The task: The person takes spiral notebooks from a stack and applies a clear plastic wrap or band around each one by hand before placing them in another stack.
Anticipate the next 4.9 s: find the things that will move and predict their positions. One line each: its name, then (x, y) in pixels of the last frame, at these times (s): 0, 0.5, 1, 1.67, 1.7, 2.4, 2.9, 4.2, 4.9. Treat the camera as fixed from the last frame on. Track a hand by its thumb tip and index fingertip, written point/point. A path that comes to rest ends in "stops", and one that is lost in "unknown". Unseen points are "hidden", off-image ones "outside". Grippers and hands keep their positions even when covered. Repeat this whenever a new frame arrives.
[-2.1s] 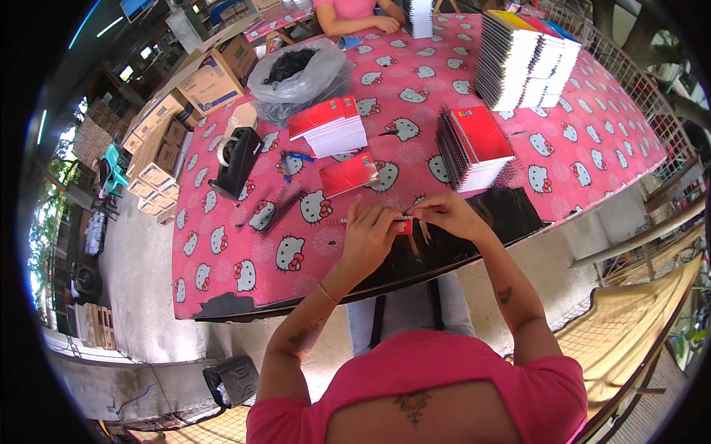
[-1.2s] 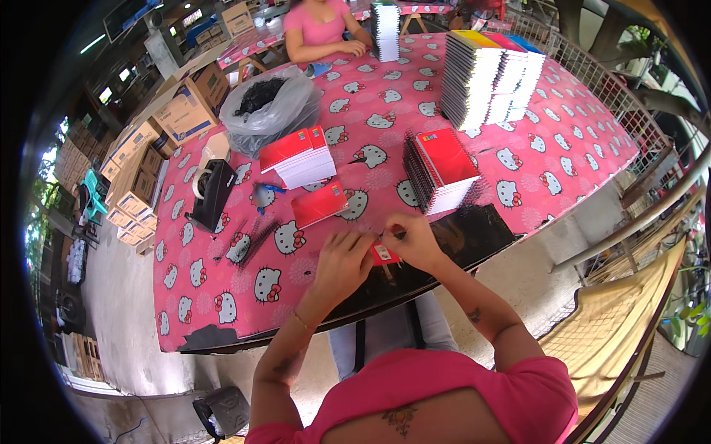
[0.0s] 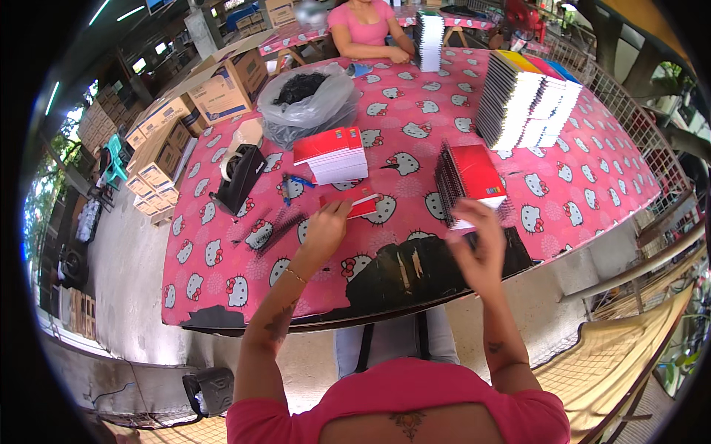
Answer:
red notebook: (351, 201) (388, 249) (385, 250) (384, 252) (384, 253) (396, 248) (394, 250) (399, 246) (389, 250)
black spiral coil: hidden (248, 217) (337, 249) (343, 247) (343, 248) (360, 226) (365, 231) (368, 234) (384, 240)
left hand: (346, 215)/(348, 206) (255, 215)/(252, 212) (345, 248)/(344, 242) (357, 251)/(352, 242) (358, 252)/(353, 243) (390, 266)/(366, 225) (395, 259)/(366, 211) (396, 248)/(393, 227) (396, 249)/(397, 237)
right hand: (449, 237)/(457, 212) (398, 248)/(401, 233) (395, 251)/(390, 240) (396, 257)/(392, 245) (396, 258)/(391, 245) (398, 252)/(394, 238) (396, 254)/(388, 238) (390, 255)/(383, 239) (414, 244)/(408, 238)

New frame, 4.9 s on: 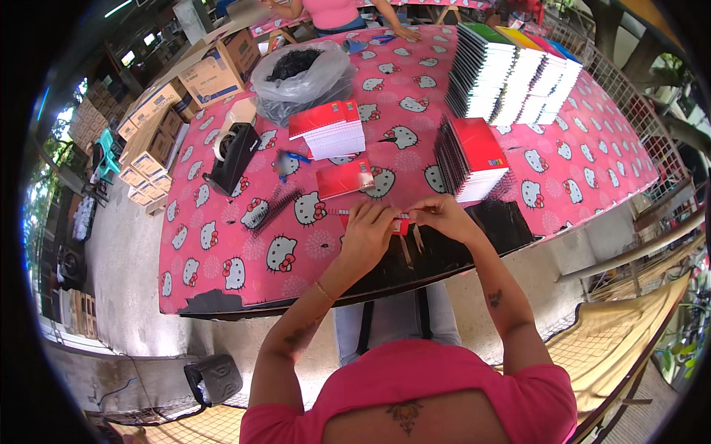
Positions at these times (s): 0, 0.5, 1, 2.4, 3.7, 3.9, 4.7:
red notebook: (389, 224) (397, 204) (479, 141) stops
red notebook: (344, 179) (344, 179) (344, 179) (382, 224) stops
black spiral coil: (383, 214) (394, 195) (456, 144) hidden hidden hidden hidden
black spiral coil: hidden hidden hidden (269, 206) (333, 221) (332, 223) (346, 198)
left hand: (396, 223)/(396, 211) (398, 212)/(392, 198) (462, 119)/(460, 103) (279, 204)/(271, 205) (339, 223)/(337, 210) (339, 223)/(337, 213) (374, 224)/(351, 188)
right hand: (414, 218)/(407, 212) (414, 203)/(419, 183) (491, 140)/(500, 125) (389, 226)/(387, 216) stops

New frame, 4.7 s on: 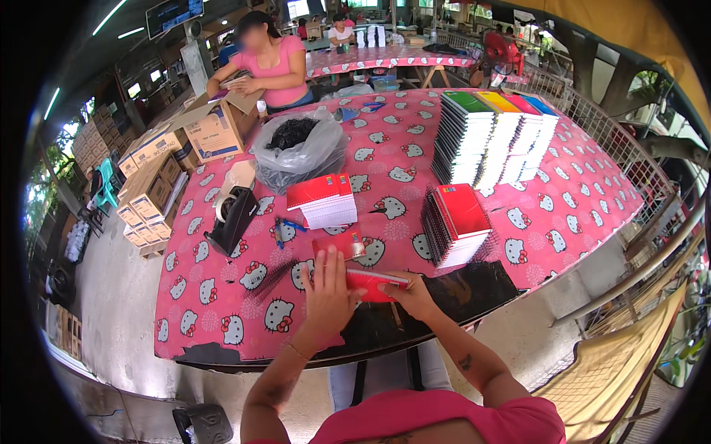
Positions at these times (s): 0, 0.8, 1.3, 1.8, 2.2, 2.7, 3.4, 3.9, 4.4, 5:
red notebook: (372, 286) (372, 295) (374, 289) (378, 284) (371, 283) (379, 288) (386, 289) (470, 187) (459, 209) (459, 209)
black spiral coil: (339, 268) (347, 277) (357, 279) (366, 279) (360, 280) (375, 281) (384, 281) (447, 188) hidden hidden
left hand: (365, 291)/(343, 258) (374, 288)/(342, 250) (379, 281)/(347, 242) (380, 296)/(369, 267) (382, 298)/(373, 280) (380, 285)/(377, 277) (383, 290)/(381, 280) (446, 204)/(456, 194) (363, 236)/(369, 224) (336, 254)/(337, 242)
right hand: (381, 289)/(376, 278) (370, 295)/(362, 281) (369, 291)/(361, 280) (369, 292)/(363, 277) (370, 292)/(364, 275) (391, 290)/(390, 280) (393, 279)/(395, 273) (500, 206)/(497, 196) (527, 226)/(531, 208) (375, 240)/(370, 241)

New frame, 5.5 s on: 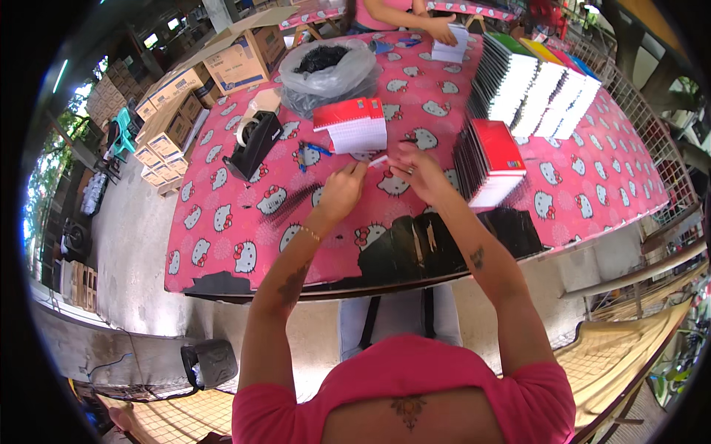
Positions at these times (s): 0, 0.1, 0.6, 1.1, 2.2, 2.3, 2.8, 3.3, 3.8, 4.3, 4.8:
red notebook: (370, 164) (387, 179) (395, 195) (391, 196) (393, 203) (390, 203) (396, 205) (396, 211) (397, 214) (384, 211) (380, 211)
black spiral coil: hidden hidden hidden hidden (351, 191) (349, 185) (364, 190) (374, 200) (379, 202) (383, 200) (375, 200)
left hand: (364, 178)/(366, 169) (377, 180)/(382, 170) (373, 200)/(372, 181) (325, 186)/(323, 178) (365, 196)/(359, 179) (374, 201)/(360, 171) (389, 203)/(360, 163) (398, 236)/(375, 193) (403, 243)/(386, 207) (409, 260)/(394, 218) (411, 246)/(402, 202)
right hand: (402, 153)/(400, 148) (401, 171)/(401, 152) (407, 202)/(410, 189) (403, 199)/(403, 188) (404, 204)/(401, 196) (401, 203)/(400, 193) (399, 207)/(400, 195) (392, 216)/(392, 202) (399, 218)/(396, 204) (394, 218)/(388, 209) (393, 221)/(386, 207)

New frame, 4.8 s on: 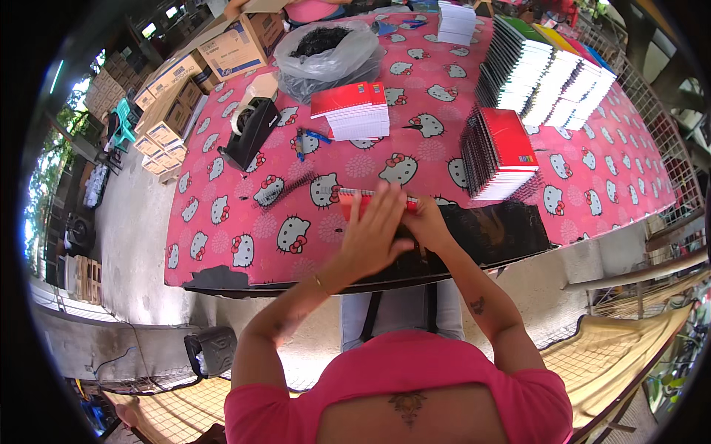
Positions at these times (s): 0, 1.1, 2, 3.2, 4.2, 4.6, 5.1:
red notebook: (378, 205) (404, 213) (511, 138) stops
red notebook: (342, 99) (342, 99) (342, 99) (404, 198) (392, 201) (393, 203) (402, 201)
black spiral coil: (372, 193) (405, 201) (487, 141) hidden hidden hidden hidden
black spiral coil: hidden hidden hidden hidden (334, 201) (347, 195) (368, 178)
left hand: (411, 242)/(401, 196) (398, 214)/(399, 201) (506, 108)/(500, 98) (379, 189)/(379, 178) (347, 197)/(346, 189) (359, 199)/(355, 190) (390, 225)/(371, 189)
right hand: (392, 215)/(385, 200) (417, 203)/(423, 194) (540, 132)/(553, 118) (409, 200)/(412, 181) (403, 202)/(395, 190) (404, 203)/(396, 192) (407, 199)/(401, 185)

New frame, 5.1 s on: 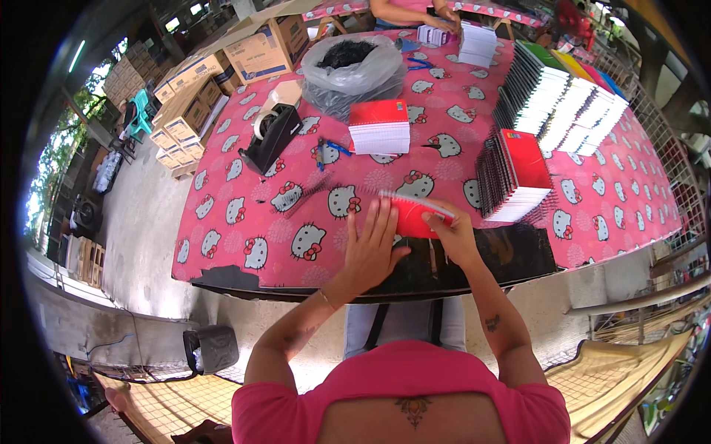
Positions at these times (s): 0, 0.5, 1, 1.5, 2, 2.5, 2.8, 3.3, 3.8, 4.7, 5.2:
red notebook: (418, 218) (419, 223) (419, 224) (417, 230) (413, 229) (420, 238) (429, 245) (527, 157) stops
red notebook: (379, 112) (379, 112) (379, 112) (379, 112) (379, 112) (379, 112) (379, 112) (379, 112) (380, 115) (414, 224) (412, 224)
black spiral coil: (387, 193) (401, 202) (402, 211) (409, 221) (399, 224) (419, 228) (428, 229) (505, 154) hidden hidden hidden
black spiral coil: hidden hidden hidden hidden hidden hidden hidden hidden hidden (315, 184) (359, 220)
left hand: (405, 240)/(389, 203) (416, 241)/(395, 193) (421, 245)/(404, 199) (426, 241)/(412, 197) (425, 245)/(418, 211) (417, 235)/(417, 222) (420, 232)/(423, 221) (501, 169)/(515, 164) (372, 137)/(380, 125) (329, 191)/(327, 184) (369, 217)/(367, 213)
right hand: (423, 216)/(418, 202) (415, 224)/(408, 209) (414, 228)/(406, 213) (409, 234)/(403, 219) (409, 238)/(404, 223) (434, 231)/(429, 225) (436, 228)/(442, 221) (529, 193)/(547, 165) (518, 229)/(523, 214) (424, 223)/(425, 211) (421, 226)/(419, 215)

